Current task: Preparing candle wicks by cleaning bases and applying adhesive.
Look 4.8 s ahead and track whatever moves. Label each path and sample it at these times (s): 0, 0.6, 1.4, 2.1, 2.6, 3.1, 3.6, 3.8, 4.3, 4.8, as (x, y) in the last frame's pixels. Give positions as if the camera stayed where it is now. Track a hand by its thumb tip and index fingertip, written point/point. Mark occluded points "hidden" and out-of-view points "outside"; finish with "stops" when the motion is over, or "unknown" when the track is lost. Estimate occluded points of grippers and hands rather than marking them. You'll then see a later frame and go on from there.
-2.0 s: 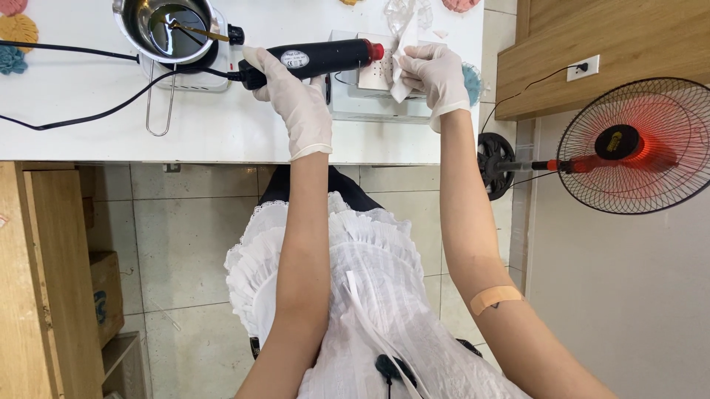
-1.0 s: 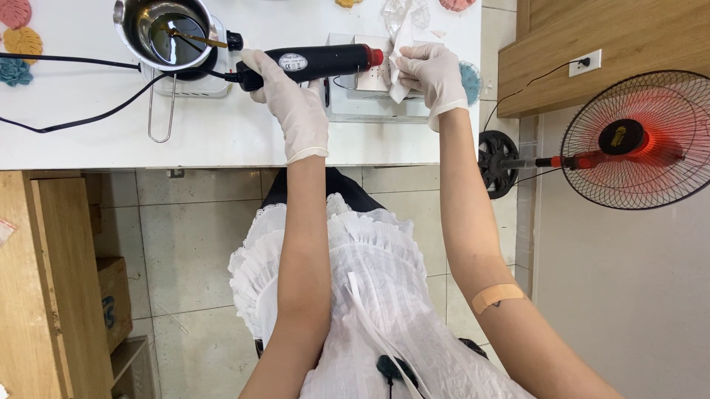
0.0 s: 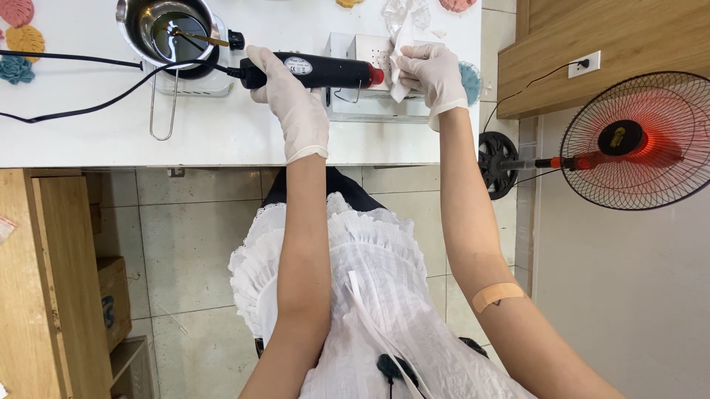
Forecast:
black heat gun with red nozzle: (312, 71) (310, 70) (311, 63) (307, 65) (307, 66) (309, 66) (309, 65) (306, 67) (284, 90) (44, 169)
white paper tissue: (403, 58) (403, 57) (398, 38) (405, 28) (397, 56) (393, 52) (389, 53) (389, 52) (379, 61) (383, 69)
left hand: (257, 50)/(260, 80) (257, 51)/(256, 80) (256, 52)/(257, 77) (253, 52)/(251, 85) (253, 52)/(251, 80) (253, 53)/(252, 85) (257, 52)/(255, 85) (250, 53)/(245, 83) (181, 77)/(205, 71) outside
right hand: (399, 56)/(404, 52) (400, 55)/(404, 51) (400, 49)/(398, 38) (411, 47)/(409, 40) (411, 67)/(407, 74) (411, 61)/(408, 60) (407, 64)/(403, 62) (407, 65)/(403, 64) (398, 77)/(394, 73) (403, 84)/(398, 79)

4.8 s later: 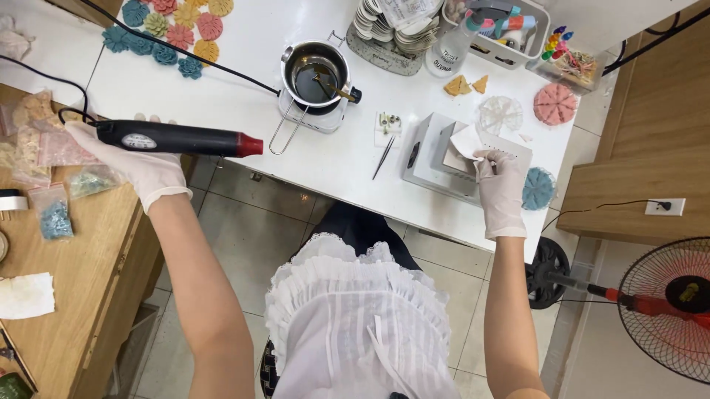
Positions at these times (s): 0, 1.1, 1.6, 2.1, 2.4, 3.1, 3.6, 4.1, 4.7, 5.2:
black heat gun with red nozzle: (175, 139) (222, 121) (227, 121) (248, 123) (270, 119) stops
white paper tissue: (467, 143) (470, 144) (473, 144) (480, 137) (484, 133) (475, 150) (471, 147) (475, 172) (504, 180) (518, 189)
left hand: (69, 126)/(96, 104) (173, 93)/(171, 102) (179, 86)/(181, 106) (193, 100)/(175, 125) (212, 107)/(194, 110) (464, 147)/(485, 129) (460, 148)/(473, 139) (467, 177)/(469, 164) (502, 176)/(489, 181) (502, 173)/(506, 175)
right hand: (481, 160)/(478, 155) (484, 162)/(480, 157) (486, 163)/(483, 156) (492, 160)/(488, 154) (494, 156)/(494, 145) (470, 158)/(483, 137) (467, 153)/(481, 141) (476, 180)/(484, 167) (504, 189)/(509, 180) (523, 187)/(528, 183)

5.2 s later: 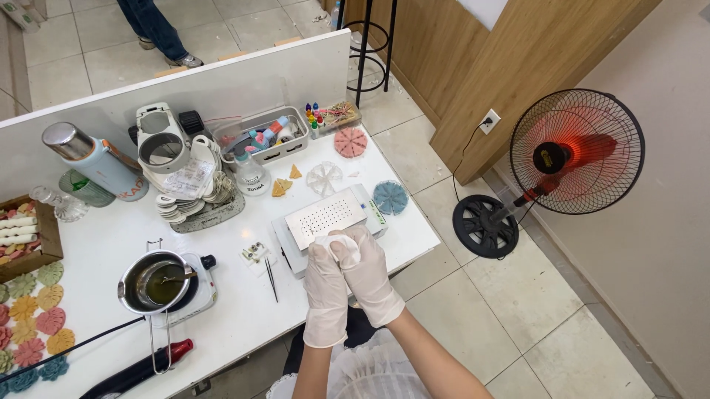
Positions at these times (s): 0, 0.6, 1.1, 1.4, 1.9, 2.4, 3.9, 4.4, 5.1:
white paper tissue: (339, 243) (342, 249) (343, 252) (340, 251) (335, 252) (328, 254) (306, 248) (328, 220) (301, 255)
left hand: (318, 246)/(334, 237) (321, 249)/(336, 250) (324, 253)/(335, 256) (317, 249)/(328, 256) (310, 245)/(320, 248) (303, 247)/(312, 246) (254, 250)/(306, 230) (266, 238)/(299, 242) (275, 253)/(267, 221)
right hand: (334, 243)/(338, 236) (332, 249)/(338, 249) (333, 253)/(340, 253) (333, 245)/(335, 248) (326, 249)/(329, 244) (324, 245)/(322, 249) (311, 238)/(317, 242) (343, 214)/(350, 218) (305, 265)/(310, 247)

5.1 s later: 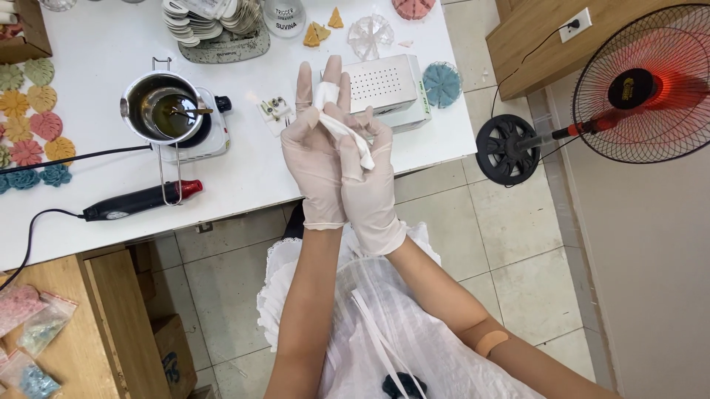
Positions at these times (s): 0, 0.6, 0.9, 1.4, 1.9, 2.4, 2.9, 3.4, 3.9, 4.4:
white paper tissue: (342, 127) (341, 135) (350, 136) (334, 140) (349, 135) (367, 117) (351, 143) (376, 134) (373, 143) (366, 148)
left hand: (313, 115)/(308, 69) (309, 117)/(300, 76) (315, 118)/(308, 82) (325, 130)/(341, 113) (310, 108)/(339, 114) (314, 108)/(341, 106) (322, 124)/(330, 110) (342, 130)/(342, 102) (337, 137)/(313, 96) (358, 146)/(331, 82)
right hand: (344, 141)/(353, 120) (321, 151)/(341, 127) (329, 150)/(350, 126) (342, 157)/(339, 130) (356, 153)/(358, 124) (381, 136)/(370, 110) (355, 153)/(347, 126) (389, 144)/(374, 118) (418, 136)/(359, 109) (367, 161)/(360, 117)

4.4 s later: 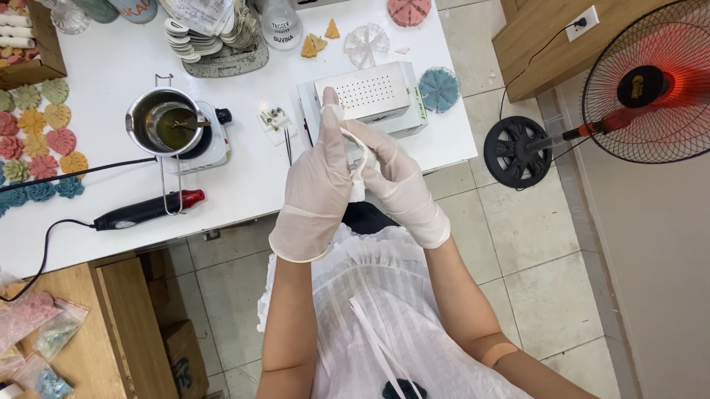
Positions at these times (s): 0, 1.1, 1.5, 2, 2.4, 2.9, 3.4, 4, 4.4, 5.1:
white paper tissue: (357, 158) (393, 124) (386, 137) (383, 160) (373, 164) (350, 166) (352, 161) (354, 149) (353, 178) (369, 145)
left hand: (350, 156)/(320, 97) (391, 153)/(385, 132) (368, 143)/(370, 119) (368, 168)/(371, 154) (363, 170)/(343, 138) (341, 165)/(312, 138) (338, 151)/(330, 131) (324, 152)/(352, 150) (317, 160)/(344, 165) (352, 137)/(356, 122)
right hand: (357, 171)/(350, 129) (386, 139)/(410, 107) (372, 149)/(392, 118) (367, 173)/(375, 146) (363, 180)/(370, 149) (343, 180)/(358, 149) (359, 169)/(355, 147) (368, 166)/(363, 144) (364, 183)/(358, 165) (374, 178)/(380, 158)

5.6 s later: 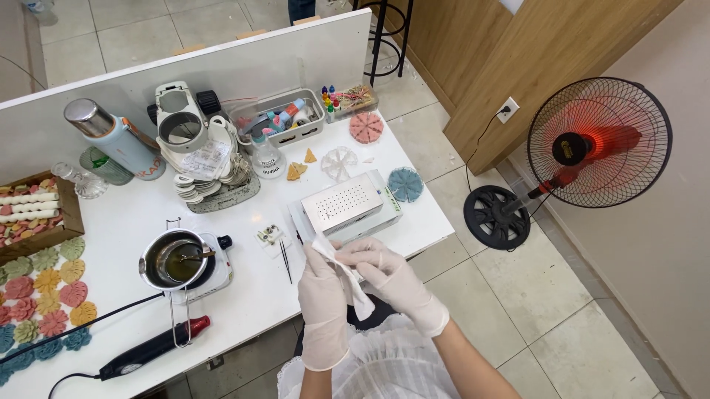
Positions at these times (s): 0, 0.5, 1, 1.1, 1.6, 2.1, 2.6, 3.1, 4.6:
white paper tissue: (346, 272) (347, 264) (349, 270) (347, 270) (345, 271) (339, 265) (347, 261) (342, 250) (344, 250)
left hand: (307, 247)/(339, 247) (328, 244)/(345, 245) (335, 248)/(335, 257) (315, 255)/(339, 255) (306, 261)/(333, 257) (305, 260)/(327, 254) (280, 257)/(325, 244) (302, 257)/(334, 243) (329, 256)/(324, 240)
right hand: (354, 272)/(341, 261) (355, 263)/(352, 251) (351, 273)/(350, 261) (350, 277)/(349, 264) (350, 278)/(350, 266) (346, 281)/(344, 270) (357, 258)/(357, 247) (343, 260)/(346, 247) (345, 254)/(338, 243)

